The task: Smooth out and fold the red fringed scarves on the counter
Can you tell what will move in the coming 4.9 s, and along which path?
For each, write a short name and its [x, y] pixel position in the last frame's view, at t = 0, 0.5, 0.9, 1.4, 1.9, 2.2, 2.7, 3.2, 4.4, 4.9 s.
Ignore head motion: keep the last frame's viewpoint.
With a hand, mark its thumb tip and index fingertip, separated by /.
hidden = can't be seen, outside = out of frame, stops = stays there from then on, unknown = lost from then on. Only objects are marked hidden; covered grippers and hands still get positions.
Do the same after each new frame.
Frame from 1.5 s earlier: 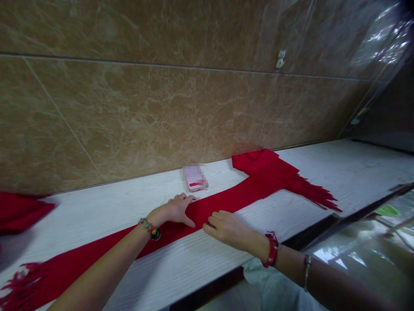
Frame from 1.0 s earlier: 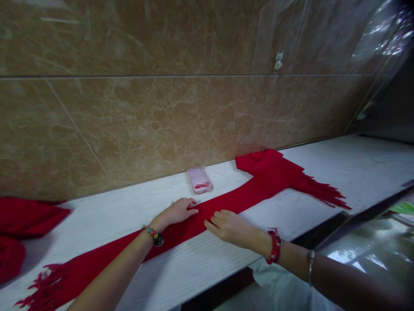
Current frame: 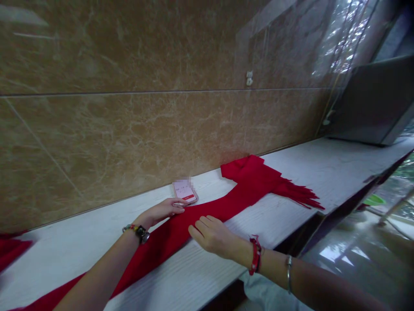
red fringed scarf: [184, 222] [235, 168] [254, 179] [249, 185] [242, 193] [241, 194] [244, 189] [257, 175] [254, 183] [258, 186]
left hand: [187, 211]/[190, 205] [236, 150]/[238, 144] [261, 161]/[261, 158] [255, 168]/[251, 162] [211, 213]/[209, 208] [211, 209]/[208, 209] [213, 204]/[212, 202] [252, 150]/[255, 151] [249, 182]/[243, 180] [260, 183]/[256, 182]
right hand: [195, 233]/[194, 233] [258, 154]/[255, 157] [280, 168]/[273, 166] [279, 171]/[272, 170] [231, 224]/[228, 223] [219, 226]/[216, 226] [225, 214]/[222, 217] [273, 158]/[273, 154] [256, 169]/[249, 160] unknown

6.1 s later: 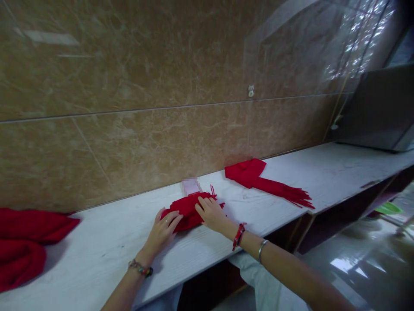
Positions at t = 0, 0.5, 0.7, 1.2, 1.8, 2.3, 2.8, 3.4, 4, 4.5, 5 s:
left hand: [175, 224]/[184, 214] [171, 225]/[179, 214] [170, 225]/[179, 214] [169, 225]/[177, 213] [169, 227]/[181, 215] [178, 228]/[180, 211] [169, 215]/[173, 211] [170, 217]/[171, 203] [168, 219]/[169, 202] [170, 216]/[170, 202] [172, 215]/[169, 207]
right hand: [201, 218]/[196, 205] [200, 218]/[194, 204] [200, 216]/[194, 204] [198, 219]/[192, 203] [197, 224]/[194, 203] [205, 208]/[203, 196] [199, 197]/[197, 192] [204, 192]/[198, 185] [201, 195]/[200, 192] [207, 196]/[203, 192] [200, 201]/[197, 197]

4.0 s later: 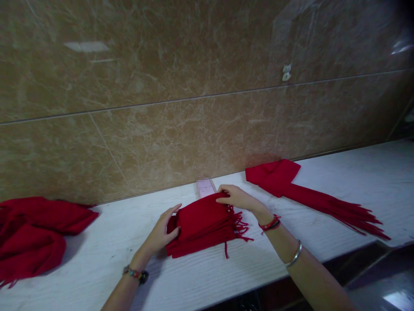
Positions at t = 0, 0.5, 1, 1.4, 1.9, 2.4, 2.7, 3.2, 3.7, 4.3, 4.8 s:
red fringed scarf: [203, 225] [204, 224] [203, 228] [192, 235] [144, 231] [175, 219] [170, 226] [167, 225] [167, 227] [169, 229] [160, 230]
left hand: [178, 226]/[180, 206] [180, 223]/[181, 206] [182, 222]/[180, 211] [165, 237]/[171, 221] [102, 239]/[111, 228] [165, 210]/[167, 202] [187, 226]/[187, 213] [186, 227]/[186, 214] [185, 227]/[185, 213] [160, 218]/[161, 205] unknown
right hand: [217, 201]/[216, 198] [223, 204]/[219, 198] [215, 208]/[211, 203] [202, 215]/[198, 208] [184, 200]/[182, 196] [241, 194]/[238, 192] [240, 195]/[238, 192] [248, 193]/[243, 186] [278, 199]/[271, 204] [225, 219]/[218, 210] [221, 221]/[210, 210]

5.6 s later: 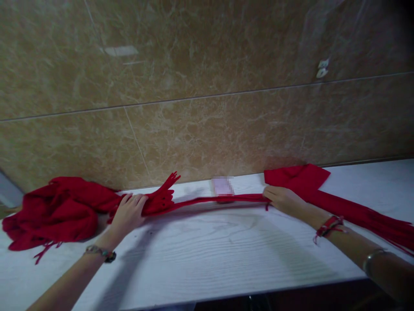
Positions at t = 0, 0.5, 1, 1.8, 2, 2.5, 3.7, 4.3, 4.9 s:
red fringed scarf: [178, 205] [189, 224] [179, 223] [197, 222] [195, 222] [195, 221] [196, 221] [188, 222] [187, 222]
left hand: [145, 213]/[149, 202] [143, 237]/[150, 220] [170, 230]/[172, 205] [252, 219]/[250, 207] [252, 219]/[250, 207] [251, 218]/[250, 207] [251, 218]/[250, 207] [258, 227]/[256, 221] [253, 224]/[254, 225]
right hand: [268, 200]/[264, 203] [287, 212]/[271, 210] [300, 191]/[295, 197] [282, 204]/[272, 202] [273, 204]/[267, 204] [273, 201]/[265, 199] [277, 206]/[273, 206] [276, 226]/[270, 223] [272, 225]/[268, 222]

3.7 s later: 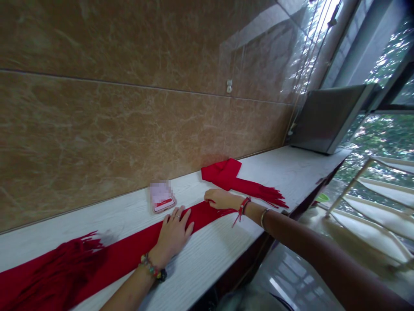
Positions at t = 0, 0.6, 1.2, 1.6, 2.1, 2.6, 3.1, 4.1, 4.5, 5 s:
red fringed scarf: [120, 258] [102, 269] [101, 269] [101, 269] [103, 268] [104, 268] [106, 267] [101, 268] [92, 272] [94, 271]
left hand: [192, 223]/[190, 211] [197, 231]/[195, 224] [192, 230]/[194, 230] [192, 227]/[194, 227] [192, 234]/[195, 233] [195, 236]/[195, 237] [197, 237]/[195, 239] [161, 277]/[170, 246] [148, 270]/[154, 251] [138, 265]/[144, 266]
right hand: [212, 202]/[209, 204] [212, 223]/[207, 222] [209, 223]/[206, 221] [210, 215]/[204, 215] [218, 218]/[212, 221] [218, 221]/[213, 224] [218, 225]/[213, 226] [195, 257]/[182, 237] [190, 245]/[179, 238] [191, 247]/[180, 247]

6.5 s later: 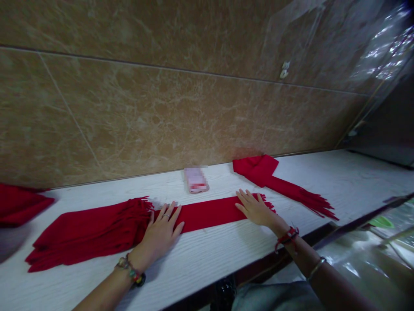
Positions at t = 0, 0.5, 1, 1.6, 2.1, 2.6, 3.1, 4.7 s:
red fringed scarf: [148, 224] [148, 224] [141, 231] [125, 227] [165, 217] [177, 215] [175, 217] [167, 220]
left hand: [181, 224]/[181, 208] [96, 202]/[98, 193] [74, 216]/[80, 217] [70, 196]/[85, 197] [156, 208]/[161, 195] [162, 224]/[170, 213] [161, 230]/[168, 224] [155, 219]/[163, 219]
right hand: [237, 205]/[234, 196] [161, 206]/[160, 202] [116, 215]/[118, 212] [123, 192]/[124, 195] [230, 182]/[229, 183] [243, 185]/[245, 190] [243, 190]/[244, 194] [226, 219]/[221, 215]

